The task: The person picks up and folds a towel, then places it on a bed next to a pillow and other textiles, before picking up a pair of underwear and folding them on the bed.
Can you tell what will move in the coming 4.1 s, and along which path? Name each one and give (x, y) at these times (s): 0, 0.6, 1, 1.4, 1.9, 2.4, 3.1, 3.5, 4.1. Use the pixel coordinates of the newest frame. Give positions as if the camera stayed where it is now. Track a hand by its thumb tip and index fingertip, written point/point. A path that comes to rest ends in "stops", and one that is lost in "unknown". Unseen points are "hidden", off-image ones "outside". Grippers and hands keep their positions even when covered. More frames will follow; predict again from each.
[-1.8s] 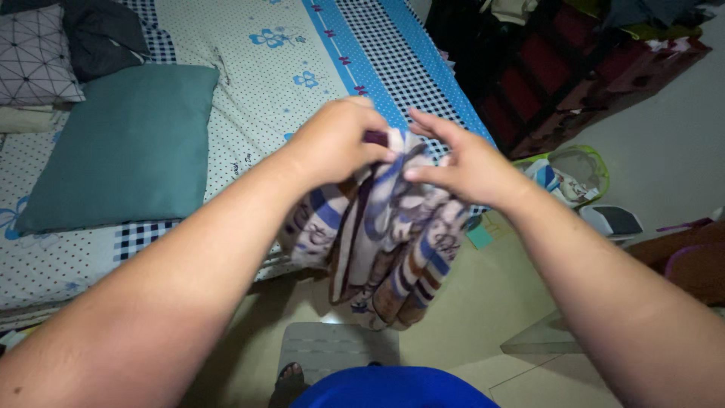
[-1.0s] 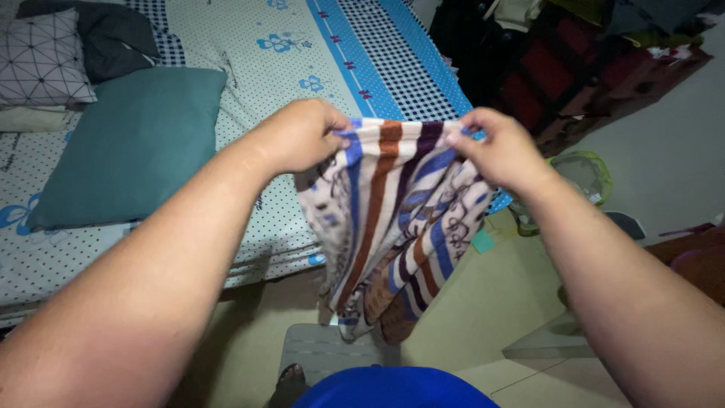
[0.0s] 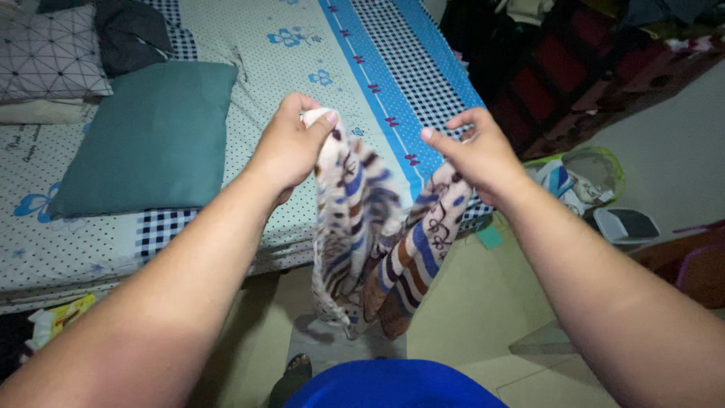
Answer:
patterned fleece towel: (379, 244) (391, 230) (399, 222) (405, 230) (402, 229) (402, 236) (403, 240) (412, 235) (423, 230)
left hand: (333, 118)/(325, 115) (436, 154)/(427, 146) (436, 143)/(425, 137) (427, 144)/(424, 128) (429, 150)/(433, 123) (430, 164)/(432, 136) (437, 181)/(429, 160) (444, 195)/(438, 165) (465, 167)/(441, 133)
right hand: (429, 139)/(450, 128) (453, 137)/(458, 107) (465, 139)/(454, 132) (457, 139)/(458, 141) (430, 167)/(451, 146) (444, 169)/(453, 150) (457, 160)/(457, 141) (477, 154)/(465, 136) (479, 146)/(489, 135)

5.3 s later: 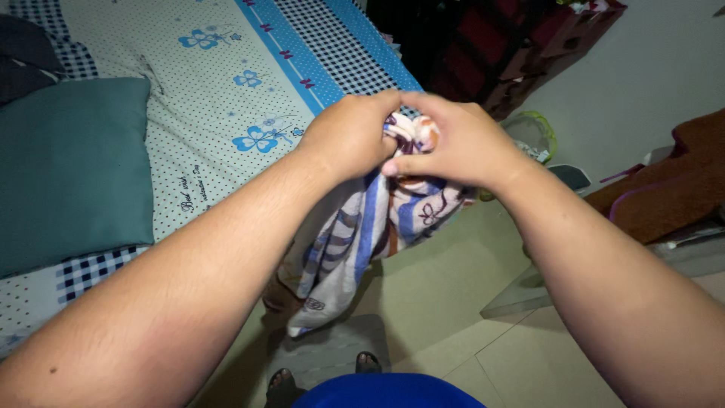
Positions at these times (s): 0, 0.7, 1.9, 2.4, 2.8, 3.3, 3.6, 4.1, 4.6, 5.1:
patterned fleece towel: (362, 221) (420, 177) (388, 212) (369, 231) (369, 220) (400, 177) (391, 185) (368, 227) (412, 194) (408, 182)
left hand: (395, 142)/(388, 115) (338, 188)/(342, 175) (359, 154)/(352, 134) (394, 140)/(377, 137) (396, 179)/(381, 113) (322, 167)/(315, 149) (360, 134)/(362, 114) (360, 172)/(358, 119) (335, 135)/(326, 125) (340, 101)/(327, 87)
right hand: (394, 163)/(401, 105) (541, 30)/(548, 22) (488, 121)/(500, 100) (394, 177)/(397, 89) (390, 133)/(402, 109) (519, 58)/(540, 53) (459, 129)/(482, 52) (432, 118)/(437, 101) (488, 100)/(497, 96) (507, 164)/(515, 115)

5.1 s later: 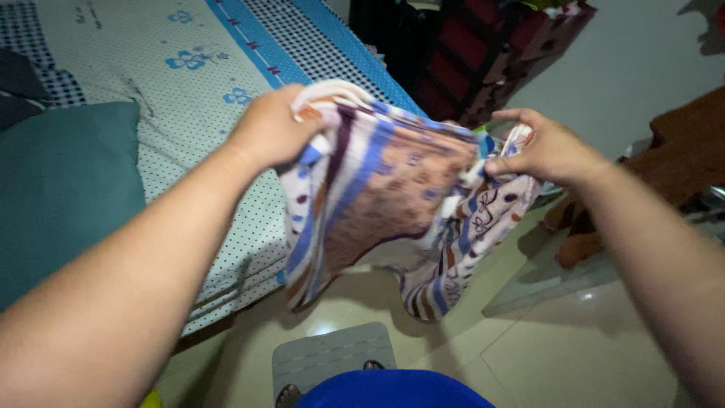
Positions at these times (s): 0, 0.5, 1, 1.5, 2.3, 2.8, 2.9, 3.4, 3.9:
patterned fleece towel: (397, 193) (395, 211) (400, 213) (415, 235) (396, 215) (413, 221) (425, 217) (430, 198) (395, 225)
left hand: (325, 119)/(311, 107) (182, 109)/(173, 93) (188, 127)/(190, 124) (340, 122)/(349, 119) (392, 112)/(412, 121) (395, 214)/(394, 134) (384, 229)/(392, 181) (346, 168)/(352, 145) (297, 244)/(306, 227)
right hand: (489, 170)/(493, 123) (669, 191)/(694, 177) (711, 210)/(721, 235) (542, 139)/(528, 130) (390, 179)/(416, 119) (448, 160)/(457, 117) (472, 145)/(478, 98) (553, 114)/(569, 90) (519, 225)/(510, 212)

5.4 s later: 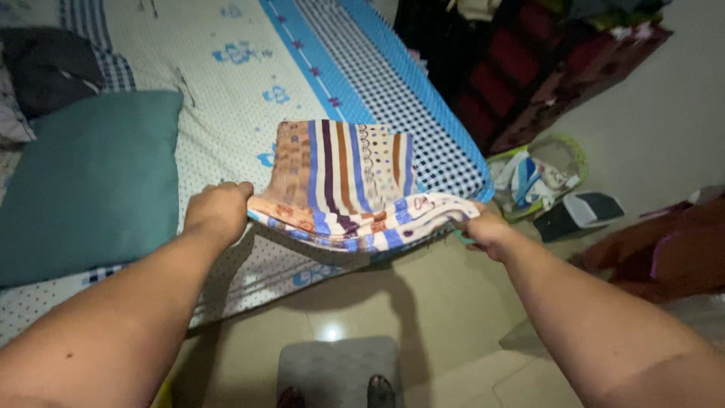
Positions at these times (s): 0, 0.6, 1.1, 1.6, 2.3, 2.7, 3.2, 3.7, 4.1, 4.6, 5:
patterned fleece towel: (351, 198) (330, 177) (350, 159) (364, 160) (368, 166) (370, 160) (340, 132) (191, 159) (78, 248) outside outside
left hand: (237, 203)/(244, 201) (208, 169)/(206, 160) (252, 132)/(247, 132) (308, 120)/(294, 92) (310, 198)/(302, 210) (315, 181)/(310, 185) (290, 113)/(279, 103) (184, 135)/(110, 116) outside outside outside
right hand: (452, 224)/(456, 210) (449, 186)/(454, 187) (446, 137)/(443, 141) (428, 144)/(439, 141) (430, 198)/(437, 210) (430, 183)/(431, 184) (383, 90)/(367, 86) (181, 71)/(138, 111) (107, 167)/(87, 161) (29, 221)/(21, 243) outside

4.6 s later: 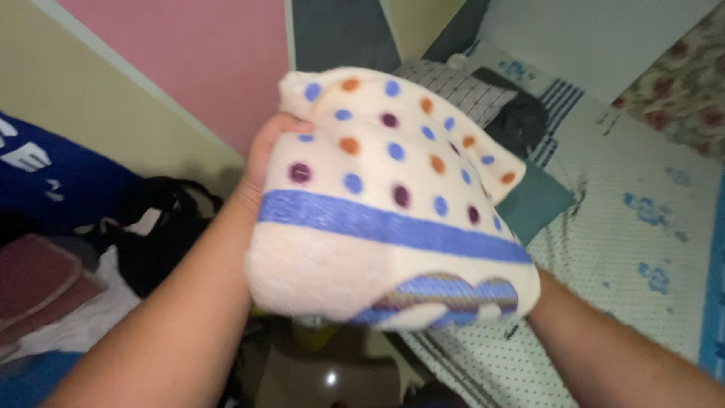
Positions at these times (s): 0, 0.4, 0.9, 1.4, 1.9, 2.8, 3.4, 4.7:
patterned fleece towel: (385, 204) (379, 160) (418, 130) (414, 160) stops
blue mesh net bundle: (28, 380) (28, 380) (28, 380) (28, 380) (28, 380) outside outside outside
flat pink fabric pouch: (36, 289) (36, 289) (36, 289) (36, 289) (36, 289) outside outside outside
left hand: (307, 123)/(347, 108) (283, 122)/(305, 119) (344, 127)/(317, 113) (314, 70)/(285, 59) (163, 61)/(118, 57) outside outside outside
right hand: (449, 224)/(422, 223) (460, 133)/(454, 134) (476, 106)/(499, 86) (438, 80)/(440, 75) (326, 38)/(320, 34) outside outside outside

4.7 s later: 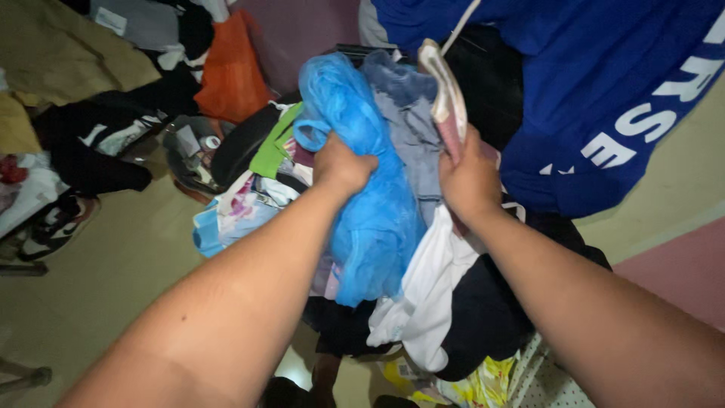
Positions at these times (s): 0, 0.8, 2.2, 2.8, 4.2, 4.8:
blue mesh net bundle: (362, 181) (304, 142) outside outside outside outside
flat pink fabric pouch: (451, 119) (489, 135) (466, 262) hidden hidden hidden
left hand: (376, 161)/(343, 131) (268, 73)/(234, 23) outside outside outside outside
right hand: (444, 153)/(464, 121) (488, 175)/(510, 147) outside outside outside outside

